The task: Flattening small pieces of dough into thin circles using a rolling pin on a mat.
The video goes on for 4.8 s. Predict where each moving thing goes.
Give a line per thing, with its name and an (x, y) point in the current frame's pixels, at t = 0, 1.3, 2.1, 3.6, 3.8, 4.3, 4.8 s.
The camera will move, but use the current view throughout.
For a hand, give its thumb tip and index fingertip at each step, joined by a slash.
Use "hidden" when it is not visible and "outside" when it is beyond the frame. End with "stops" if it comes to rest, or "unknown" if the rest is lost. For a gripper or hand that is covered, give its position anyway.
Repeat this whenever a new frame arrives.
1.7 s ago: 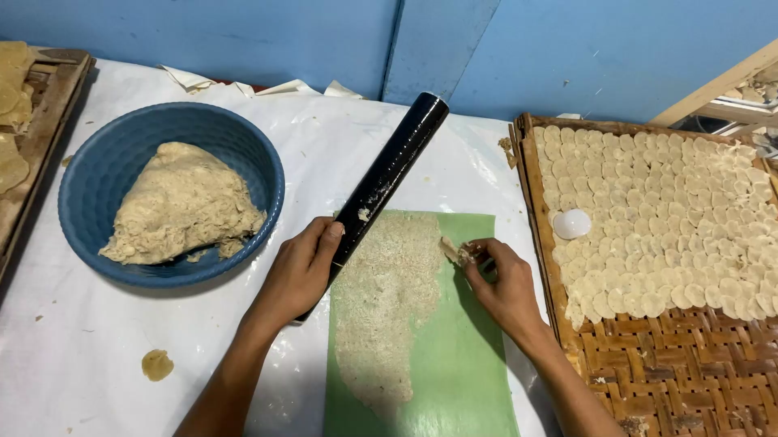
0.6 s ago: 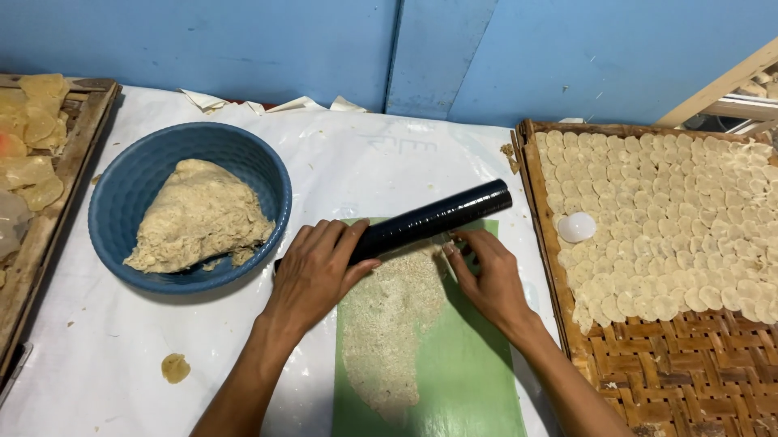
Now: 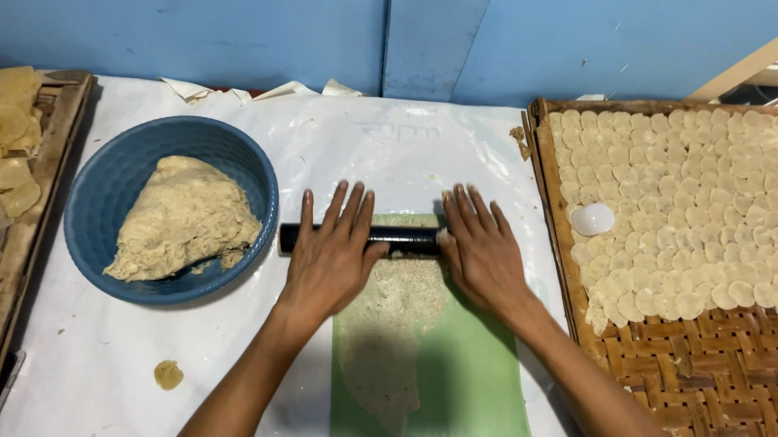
black rolling pin: (395, 240) (397, 219) (398, 216) (409, 168) (409, 162) (382, 158) (396, 170)
small dough scrap: hidden hidden hidden (431, 163) (426, 167) (415, 219) (402, 228)
left hand: (389, 245)/(371, 199) (388, 163)/(365, 127) (395, 222)/(383, 176) (378, 165)/(359, 172) (372, 163)/(351, 173) (347, 170)/(329, 179) (378, 210)/(350, 192)
right hand: (439, 234)/(443, 198) (445, 160)/(450, 145) (432, 216)/(441, 182) (449, 173)/(447, 155) (437, 176)/(437, 166) (419, 225)/(418, 212) (411, 264)/(403, 247)

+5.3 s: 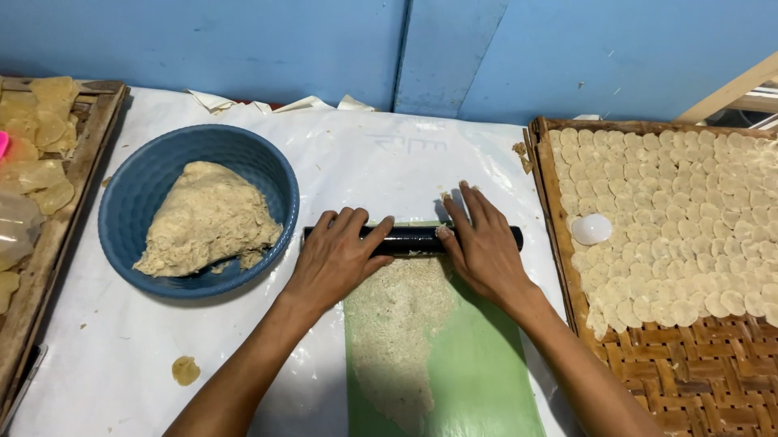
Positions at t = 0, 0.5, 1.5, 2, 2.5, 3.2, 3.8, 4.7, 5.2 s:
black rolling pin: (412, 240) (418, 258) (413, 229) (415, 200) (413, 175) (417, 171) (417, 181) (434, 190) (422, 260)
small dough scrap: hidden hidden hidden hidden (420, 183) (414, 187) (457, 240) stops
left hand: (388, 257)/(388, 221) (410, 303)/(394, 248) (411, 211)/(388, 181) (389, 210)/(390, 184) (385, 154)/(369, 152) (381, 140)/(363, 155) (389, 167)/(368, 168) (397, 226)/(393, 186) (390, 277)/(405, 246)
right hand: (440, 230)/(446, 201) (447, 284)/(459, 233) (441, 197)/(445, 173) (471, 130)/(473, 119) (459, 171)/(457, 161) (424, 203)/(430, 193) (470, 242)/(472, 234) (509, 226)/(495, 204) (496, 220)/(493, 196)

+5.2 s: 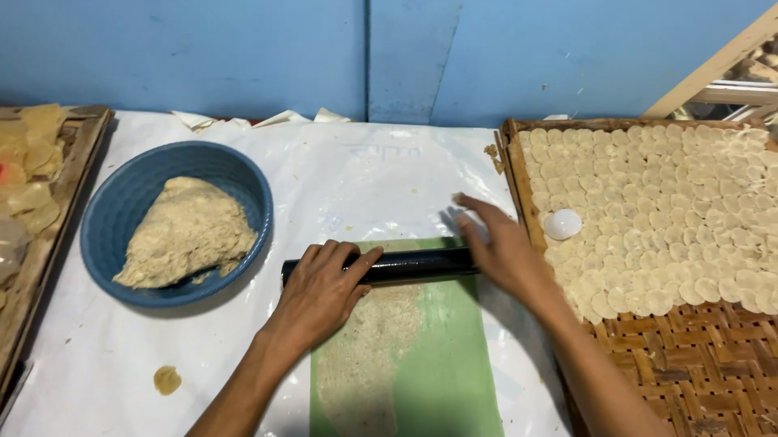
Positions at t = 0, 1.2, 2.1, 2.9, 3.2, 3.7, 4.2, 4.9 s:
black rolling pin: (394, 266) (392, 279) (397, 276) (394, 244) (399, 225) (399, 207) (395, 198) (395, 196)
small dough scrap: hidden hidden hidden hidden hidden (422, 221) (419, 200) (417, 195)
left hand: (364, 284)/(376, 253) (399, 309)/(373, 259) (407, 322)/(382, 267) (403, 221)/(375, 194) (397, 182)/(367, 162) (379, 198)/(378, 194) (369, 163)/(359, 179) (370, 163)/(361, 179)
right hand: (461, 223)/(458, 200) (438, 274)/(445, 231) (430, 259)/(434, 218) (421, 188)/(428, 164) (435, 150)/(448, 134) (461, 172)/(457, 166) (440, 210)/(434, 195) (426, 198)/(426, 193)

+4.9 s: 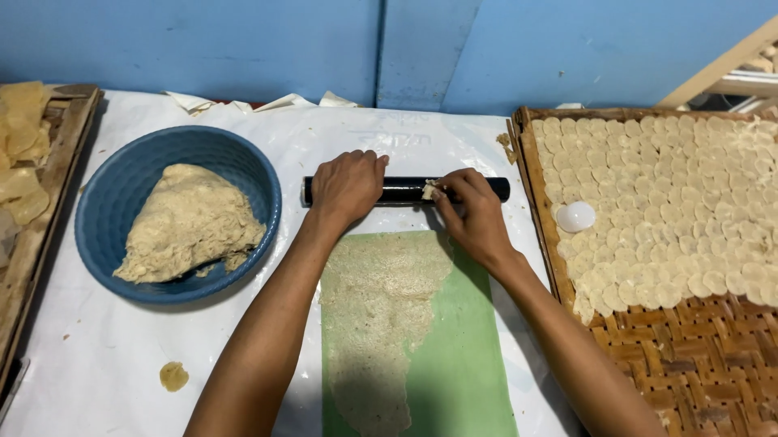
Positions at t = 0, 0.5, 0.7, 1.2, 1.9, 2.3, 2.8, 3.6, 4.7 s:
black rolling pin: (406, 191) (408, 191) (408, 192) (408, 194) (415, 263) (413, 266) (413, 278) (413, 255) (413, 289)
small dough scrap: (432, 191) (458, 242) stops
left hand: (382, 156)/(371, 172) (383, 158)/(371, 174) (384, 158)/(372, 174) (397, 212)/(399, 179) (405, 288)/(414, 255) (427, 300)/(401, 244) (428, 323)/(398, 262) (428, 262)/(397, 214) (421, 337)/(403, 281)
right hand: (439, 194)/(439, 188) (472, 260)/(457, 239) (475, 256)/(459, 232) (502, 238)/(495, 219) (468, 261)/(477, 217) (472, 266)/(479, 223) (470, 291)/(477, 248) (464, 233)/(470, 200) (453, 246)/(457, 234)

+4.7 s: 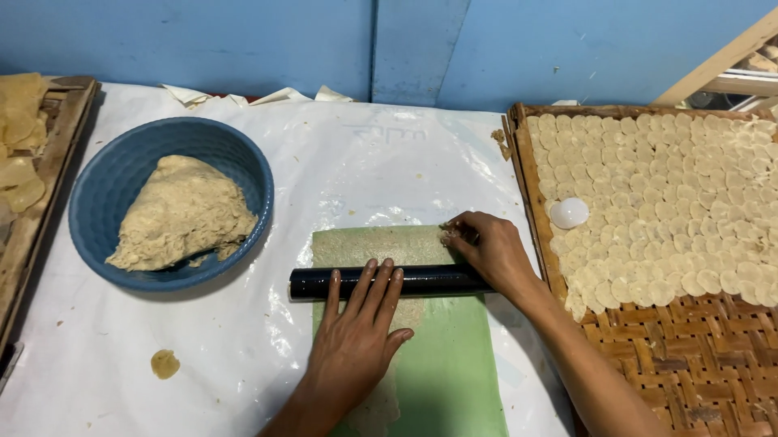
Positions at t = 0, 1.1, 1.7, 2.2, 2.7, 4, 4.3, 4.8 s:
black rolling pin: (404, 282) (406, 279) (402, 282) (404, 237) (403, 262) (385, 198) (387, 192) (386, 192)
small dough scrap: hidden hidden hidden hidden hidden (438, 199) (438, 187) (436, 183)
left hand: (411, 330)/(394, 273) (414, 321)/(396, 268) (414, 326)/(407, 282) (433, 227)/(396, 191) (435, 291)/(407, 231) (351, 176)/(336, 182) (350, 171)/(333, 187) (341, 163)/(331, 192)
right hand: (446, 241)/(450, 229) (453, 246)/(459, 241) (480, 268)/(481, 253) (450, 206)/(451, 184) (457, 265)/(461, 223) (458, 207)/(450, 192) (448, 196)/(441, 189) (445, 193)/(437, 183)

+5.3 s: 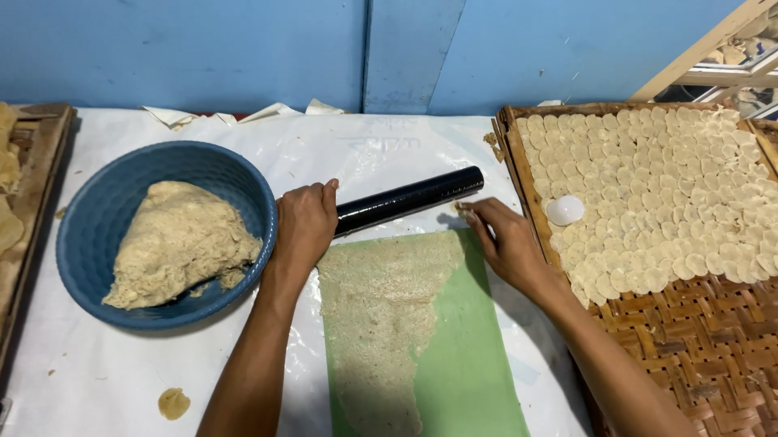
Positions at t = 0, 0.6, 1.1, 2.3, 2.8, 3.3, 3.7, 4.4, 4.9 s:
small dough scrap: (462, 208) (465, 241) stops
left hand: (335, 180)/(327, 211) (335, 183)/(326, 214) (336, 184)/(326, 214) (336, 186)/(326, 212) (336, 186)/(326, 210) (327, 203)/(321, 204) (338, 186)/(329, 203) (334, 188)/(326, 207) (324, 202)/(334, 192)
right hand: (469, 215)/(461, 214) (474, 248)/(476, 243) (484, 244)/(479, 240) (476, 247)/(476, 242) (494, 253)/(484, 240) (270, 244)/(265, 230) (195, 261)/(187, 256) (161, 286)/(168, 263) (272, 232)/(276, 204)

